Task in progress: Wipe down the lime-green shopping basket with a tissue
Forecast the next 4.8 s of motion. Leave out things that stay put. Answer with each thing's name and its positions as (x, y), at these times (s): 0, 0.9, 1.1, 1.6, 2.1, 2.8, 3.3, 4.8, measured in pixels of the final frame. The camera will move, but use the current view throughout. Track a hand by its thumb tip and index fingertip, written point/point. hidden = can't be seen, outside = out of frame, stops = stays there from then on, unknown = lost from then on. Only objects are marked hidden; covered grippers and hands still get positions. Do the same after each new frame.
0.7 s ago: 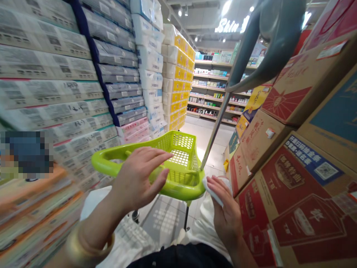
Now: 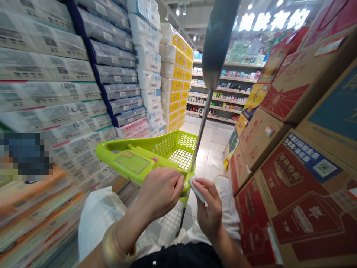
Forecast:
white tissue: (197, 190) (193, 189) (196, 182) (196, 189) (195, 197) (198, 190) (195, 182) (160, 180)
left hand: (184, 177)/(176, 190) (183, 184)/(175, 195) (182, 184)/(174, 196) (182, 184)/(174, 197) (182, 186)/(173, 197) (181, 187)/(172, 199) (170, 191)/(160, 203) (153, 180)/(147, 181)
right hand: (198, 194)/(192, 184) (196, 192)/(189, 182) (198, 189)/(191, 180) (196, 194)/(192, 183) (195, 199)/(191, 187) (195, 193)/(194, 185) (195, 186)/(190, 180) (152, 205)/(160, 169)

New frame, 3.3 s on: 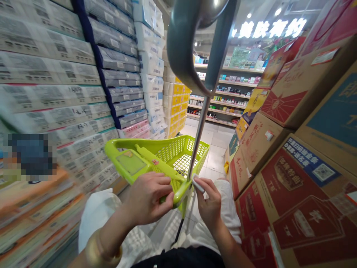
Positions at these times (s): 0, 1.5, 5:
white tissue: (197, 184) (163, 181) (159, 179)
left hand: (173, 192)/(163, 204) (156, 181)/(150, 183) unknown
right hand: (197, 188)/(192, 182) (155, 206)/(163, 170) (169, 182)/(158, 173)

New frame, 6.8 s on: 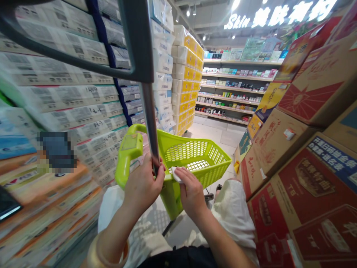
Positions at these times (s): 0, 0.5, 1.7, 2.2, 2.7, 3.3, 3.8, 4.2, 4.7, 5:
lime-green wheeled shopping basket: (178, 162) (176, 163) (175, 166) (175, 167) (174, 166) (173, 166) (172, 166) (172, 168) stops
white tissue: (176, 175) (160, 180) (164, 186) (176, 180) (180, 180) (189, 179) (186, 179) (184, 181) (183, 185) (182, 185)
left hand: (162, 166)/(159, 166) (153, 166)/(149, 165) (149, 172)/(144, 171) (150, 173)/(145, 171) unknown
right hand: (182, 181)/(172, 171) (170, 185)/(159, 176) (176, 191)/(164, 180) (181, 187)/(169, 177) (187, 187)/(177, 176) (191, 186)/(182, 177) (192, 186)/(183, 177) (191, 188)/(182, 177) (190, 191)/(180, 181) (191, 191)/(182, 181)

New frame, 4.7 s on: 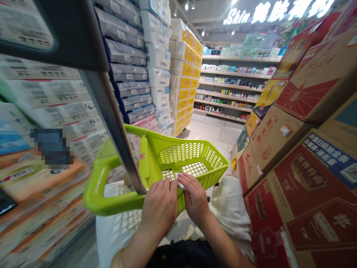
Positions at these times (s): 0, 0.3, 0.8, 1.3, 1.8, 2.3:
white tissue: (180, 182) (180, 181) (184, 179) (190, 177) (180, 180) (181, 178)

